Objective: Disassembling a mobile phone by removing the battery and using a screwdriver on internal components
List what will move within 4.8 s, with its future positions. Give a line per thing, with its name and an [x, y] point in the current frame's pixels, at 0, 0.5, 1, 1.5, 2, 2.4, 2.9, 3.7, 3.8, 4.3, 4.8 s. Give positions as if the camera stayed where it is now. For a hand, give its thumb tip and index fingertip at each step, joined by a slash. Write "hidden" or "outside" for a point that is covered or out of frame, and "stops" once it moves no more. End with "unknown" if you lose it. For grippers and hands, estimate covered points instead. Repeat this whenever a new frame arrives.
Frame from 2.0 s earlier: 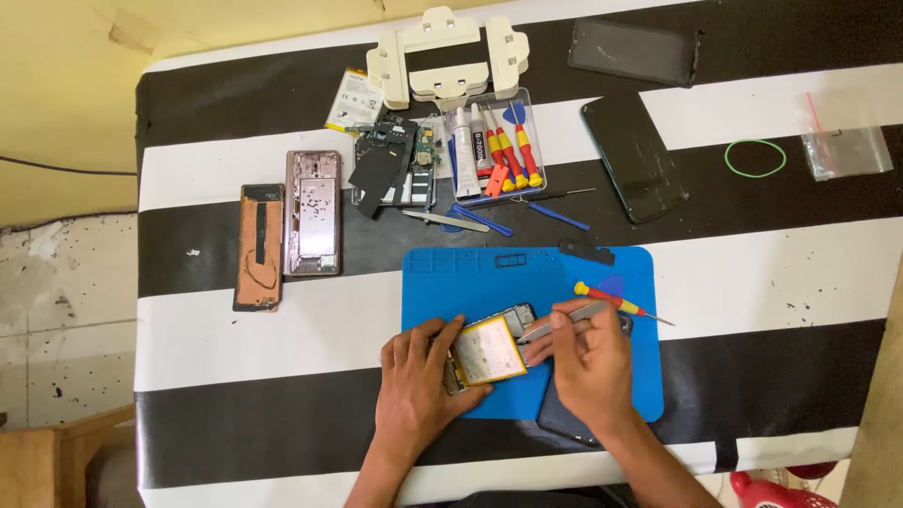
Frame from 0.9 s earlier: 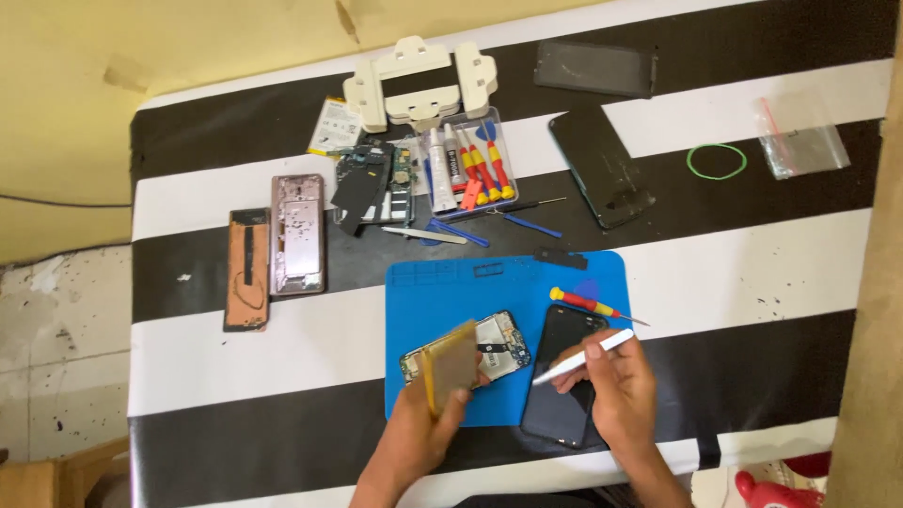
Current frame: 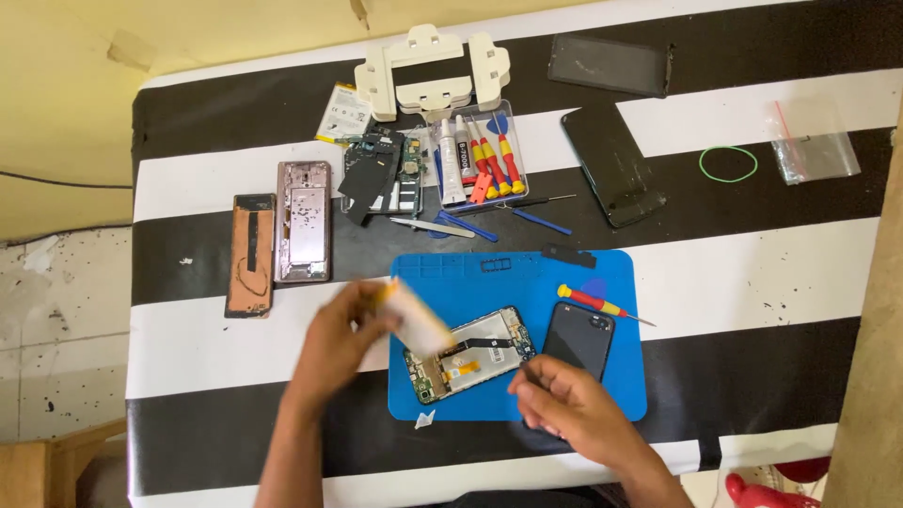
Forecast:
yellow-edged phone battery: [416, 317] [413, 304] [405, 301] stops
opened phone chassis with black ribbon cable: [468, 356] [468, 356] [466, 356] [464, 359] [457, 326] [463, 318] [467, 318] [456, 313] [460, 314] [466, 324] [485, 329]
silver metal tweezers: [533, 378] [554, 372] hidden hidden hidden [561, 283] [596, 271] [538, 332] [527, 341] [492, 385] [492, 385]
red and yellow screwdriver: [597, 303] [597, 303] [597, 303] [597, 303] [597, 303] [597, 303] [597, 303] [597, 303] [597, 303] [576, 299] [656, 306]
left hand: [398, 321]/[390, 294] [402, 294]/[388, 240] [442, 404]/[392, 330] [423, 405]/[389, 342] [404, 296]/[503, 295] [408, 277]/[507, 285] [428, 265]/[512, 297] [448, 296]/[483, 274] [454, 297]/[489, 277] [455, 291]/[491, 275] [492, 317]/[508, 280]
right hand: [521, 387]/[511, 396] [539, 380]/[528, 386] [512, 374]/[490, 306] [509, 393]/[499, 317] [496, 391]/[513, 341] [588, 274]/[579, 273] [625, 269]/[612, 268] [535, 331]/[545, 301] [523, 340]/[531, 311] [583, 310]/[578, 288] [644, 314]/[655, 295]

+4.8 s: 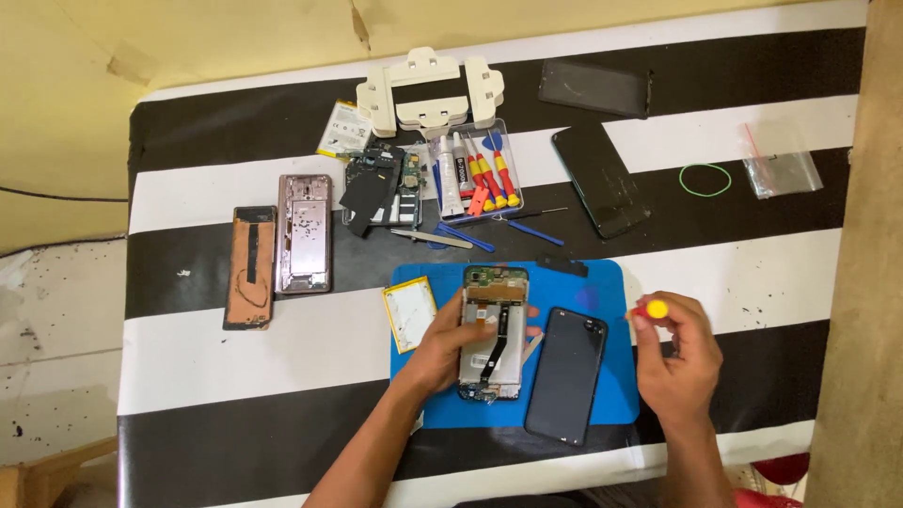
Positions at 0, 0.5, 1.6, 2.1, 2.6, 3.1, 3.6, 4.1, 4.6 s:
red and yellow screwdriver: [649, 310] [588, 252] [555, 274] [556, 278] [552, 279] [532, 293] [535, 285] [540, 282] [543, 278]
left hand: [496, 323]/[509, 288] [507, 303]/[497, 252] stops
right hand: [637, 319]/[647, 301] [590, 262]/[642, 241] [551, 286]/[595, 274] [551, 290]/[595, 278] [545, 290]/[590, 280] [533, 303]/[545, 293] [534, 296]/[557, 283] [536, 295]/[562, 279] [532, 294]/[564, 277]

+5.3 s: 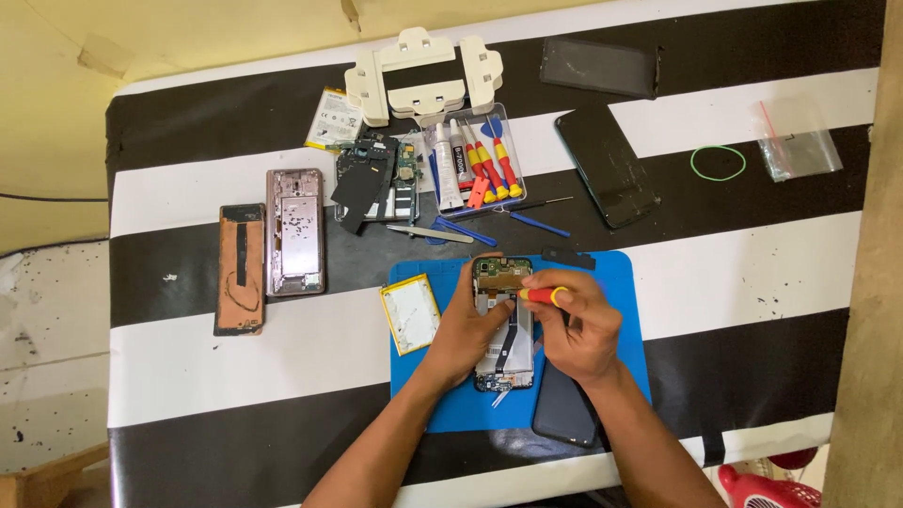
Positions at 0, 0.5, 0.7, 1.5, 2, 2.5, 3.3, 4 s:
red and yellow screwdriver: [542, 295] [553, 287] [552, 283] [554, 283] [555, 279] [548, 283] [555, 280] [580, 266]
right hand: [534, 300]/[556, 285] [543, 294]/[575, 279] [529, 299]/[577, 271] [533, 297]/[578, 272] [538, 291]/[582, 268] [534, 293]/[571, 269] [537, 291]/[582, 264] [554, 280]/[626, 243]

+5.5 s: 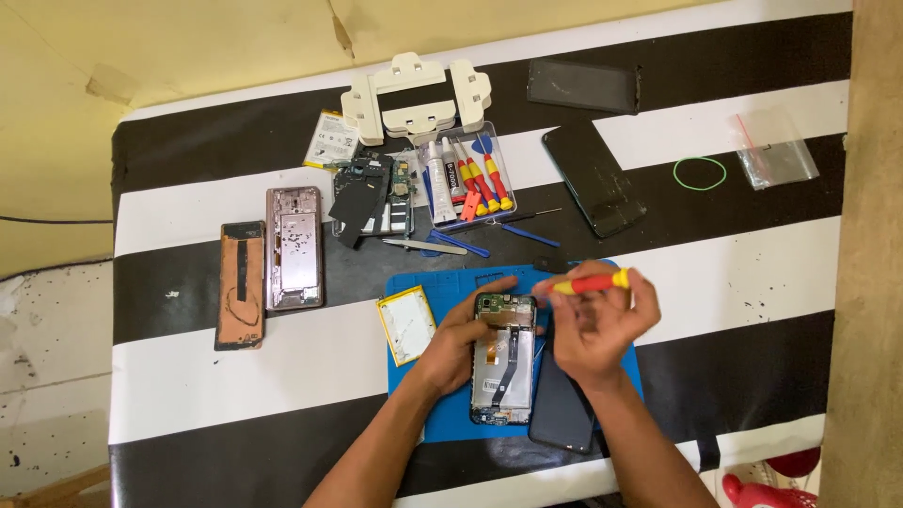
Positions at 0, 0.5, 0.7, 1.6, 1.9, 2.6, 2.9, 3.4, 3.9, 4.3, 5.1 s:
red and yellow screwdriver: [587, 284] [537, 298] [534, 302] [522, 304] [508, 307] stops
left hand: [494, 345]/[514, 282] [500, 355]/[515, 276] [501, 355]/[513, 277] [500, 350]/[509, 274] [495, 349]/[510, 269] [448, 273]/[500, 269] [442, 268]/[503, 268] [428, 270]/[501, 267] stops
right hand: [558, 296]/[636, 271] [519, 312]/[565, 281] [516, 316]/[565, 282] [504, 316]/[546, 285] [495, 317]/[510, 282] [498, 311]/[515, 281] [497, 310]/[515, 274] [498, 311]/[512, 278] [493, 313]/[514, 281] [496, 313]/[508, 288] [495, 314]/[516, 287]

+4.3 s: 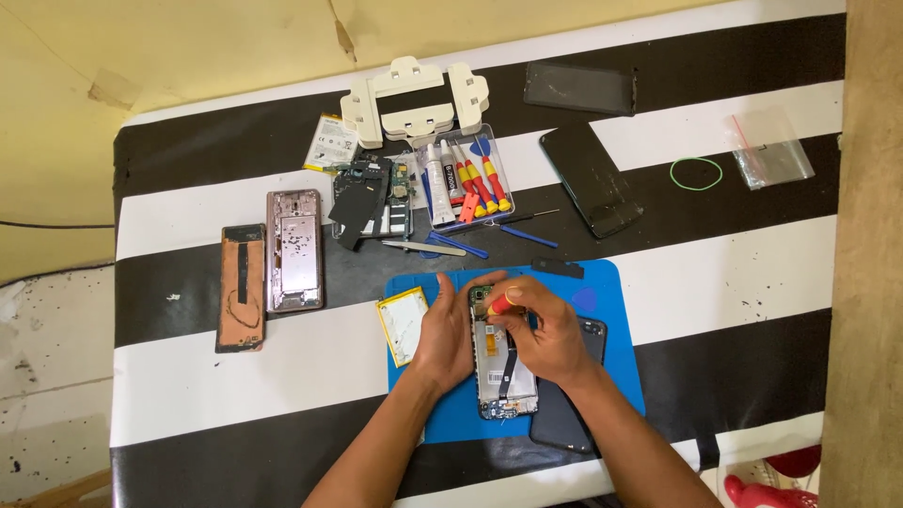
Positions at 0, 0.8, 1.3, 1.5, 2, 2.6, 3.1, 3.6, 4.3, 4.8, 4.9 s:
right hand: [495, 313]/[507, 287] [494, 313]/[514, 286] [497, 310]/[509, 289] [489, 318]/[508, 290] [493, 309]/[512, 280] [503, 303]/[512, 271] [486, 320]/[486, 291] [480, 328]/[483, 300] [487, 324]/[503, 283] [498, 308]/[515, 272] [503, 304]/[518, 265]

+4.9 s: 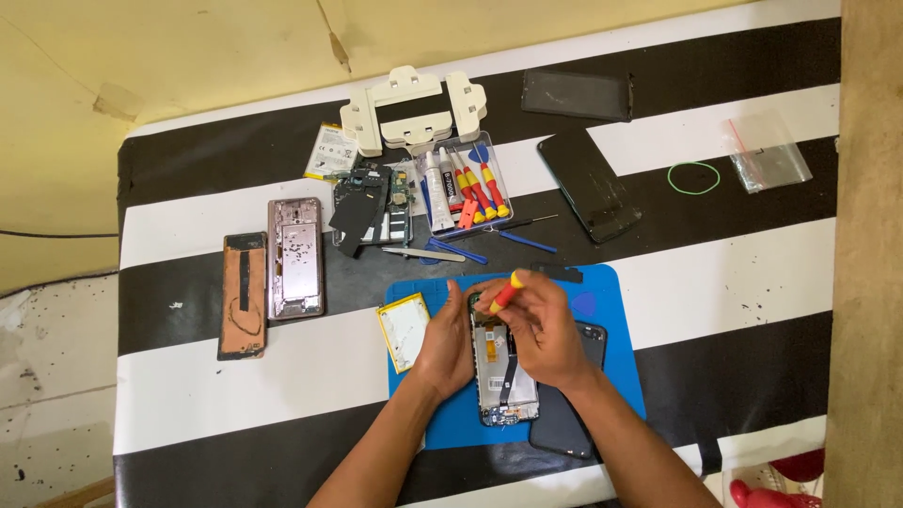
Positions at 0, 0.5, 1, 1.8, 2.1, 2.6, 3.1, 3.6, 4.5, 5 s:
red and yellow screwdriver: [505, 295] [510, 292] [508, 296] [514, 295] [515, 293] [528, 283] [588, 257] [566, 260] [569, 260] [578, 287]
left hand: [446, 281]/[499, 281] [448, 281]/[498, 281] [479, 304]/[499, 293] [489, 308]/[507, 286] [489, 309]/[509, 289] [491, 307]/[511, 284] [495, 326]/[517, 292] [507, 338]/[523, 291] [507, 337]/[510, 275] [481, 325]/[493, 273]
right hand: [501, 309]/[515, 271] [497, 314]/[523, 264] [496, 325]/[523, 274] [501, 319]/[530, 269] [506, 316]/[531, 265] [514, 308]/[556, 250] [561, 274]/[631, 229] [546, 275]/[599, 239] [548, 276]/[602, 238] [550, 304]/[622, 265]

